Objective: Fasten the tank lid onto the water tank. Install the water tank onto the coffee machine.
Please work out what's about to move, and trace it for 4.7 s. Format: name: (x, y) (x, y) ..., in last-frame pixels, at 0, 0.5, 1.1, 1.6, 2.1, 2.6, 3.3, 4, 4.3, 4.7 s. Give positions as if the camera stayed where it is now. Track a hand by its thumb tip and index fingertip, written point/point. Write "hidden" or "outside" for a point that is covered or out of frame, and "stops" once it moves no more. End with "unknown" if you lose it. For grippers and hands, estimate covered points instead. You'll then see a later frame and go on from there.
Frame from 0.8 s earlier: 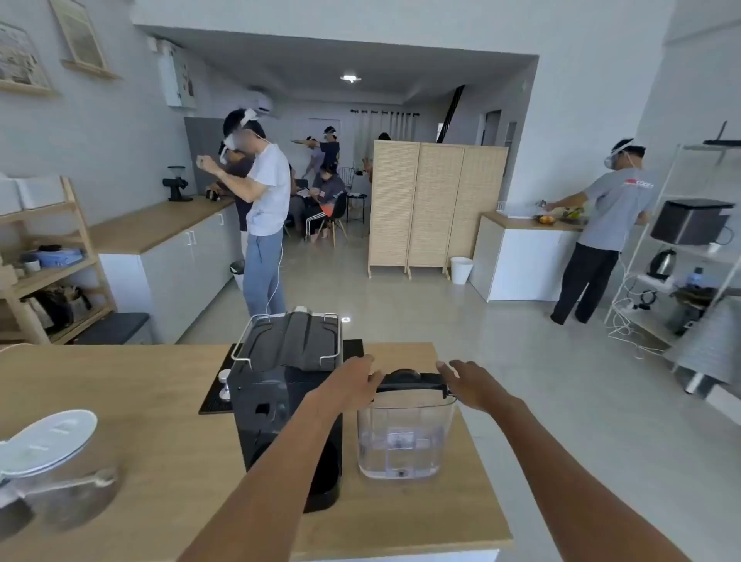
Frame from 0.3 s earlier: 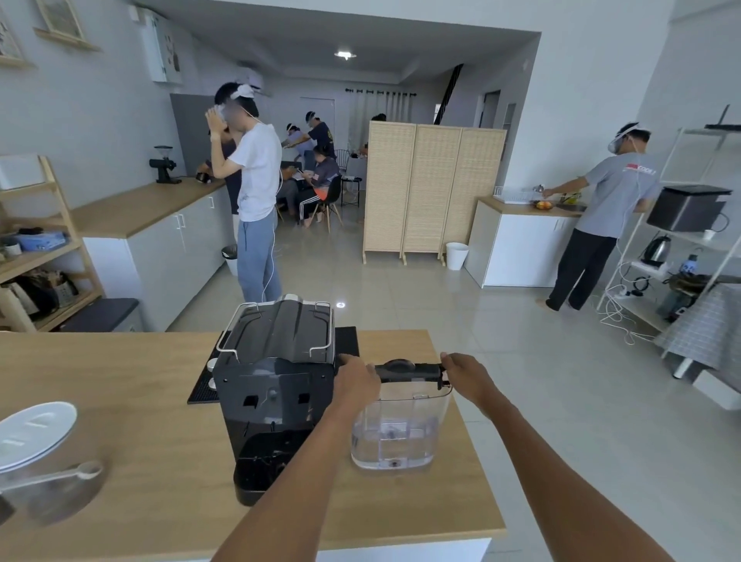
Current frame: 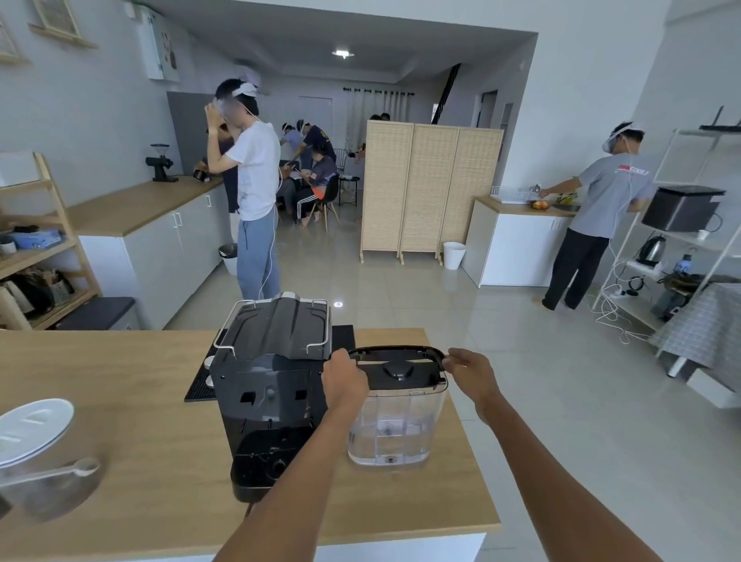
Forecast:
clear plastic water tank: (394, 423) (394, 423) (394, 423) (394, 423) (394, 423) (394, 423) (394, 426) (395, 422) (401, 424) (409, 419)
left hand: (349, 366)/(352, 372) (345, 376)/(351, 349) (359, 365)/(361, 343) (371, 369)/(365, 354) (369, 376)/(370, 366) (362, 397)/(366, 371) (389, 397)/(365, 356) (387, 413)/(362, 363) (389, 407)/(369, 361) (386, 415)/(374, 348)
right hand: (445, 362)/(449, 355) (453, 361)/(443, 351) (447, 354)/(447, 353) (442, 368)/(446, 360) (444, 375)/(443, 364) (434, 393)/(436, 374) (413, 406)/(435, 362) (410, 420)/(432, 364) (416, 424)/(442, 368) (427, 417)/(454, 354)

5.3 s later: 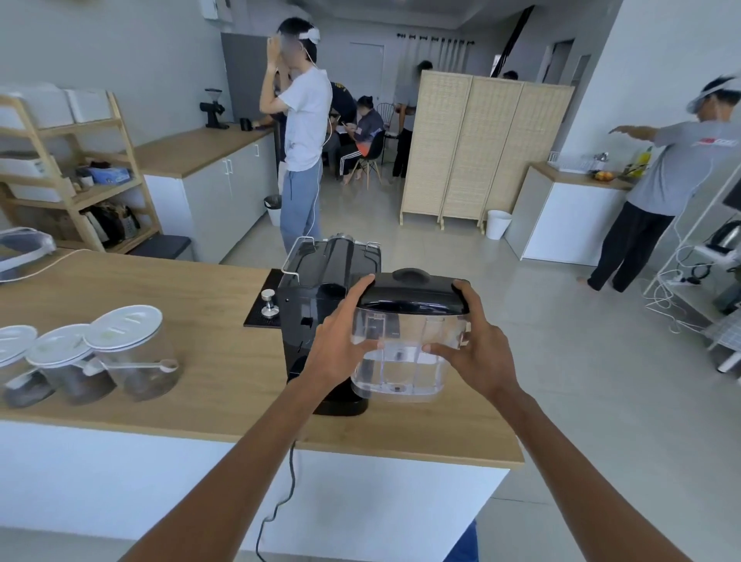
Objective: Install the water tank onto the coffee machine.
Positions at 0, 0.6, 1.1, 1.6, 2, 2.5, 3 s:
clear plastic water tank: (404, 351) (320, 342) (316, 341) (316, 344) (314, 347) stops
black tank lid with handle: (411, 292) (332, 286) (326, 291) (328, 297) (325, 302) stops
left hand: (388, 340)/(369, 271) (313, 333)/(288, 268) (309, 329)/(281, 270) (306, 336)/(284, 276) (307, 338)/(287, 284) (303, 345)/(286, 290) (305, 344)/(281, 288)
right hand: (425, 346)/(459, 283) (345, 336)/(378, 276) (339, 335)/(376, 281) (335, 335)/(372, 286) (333, 338)/(371, 293) stops

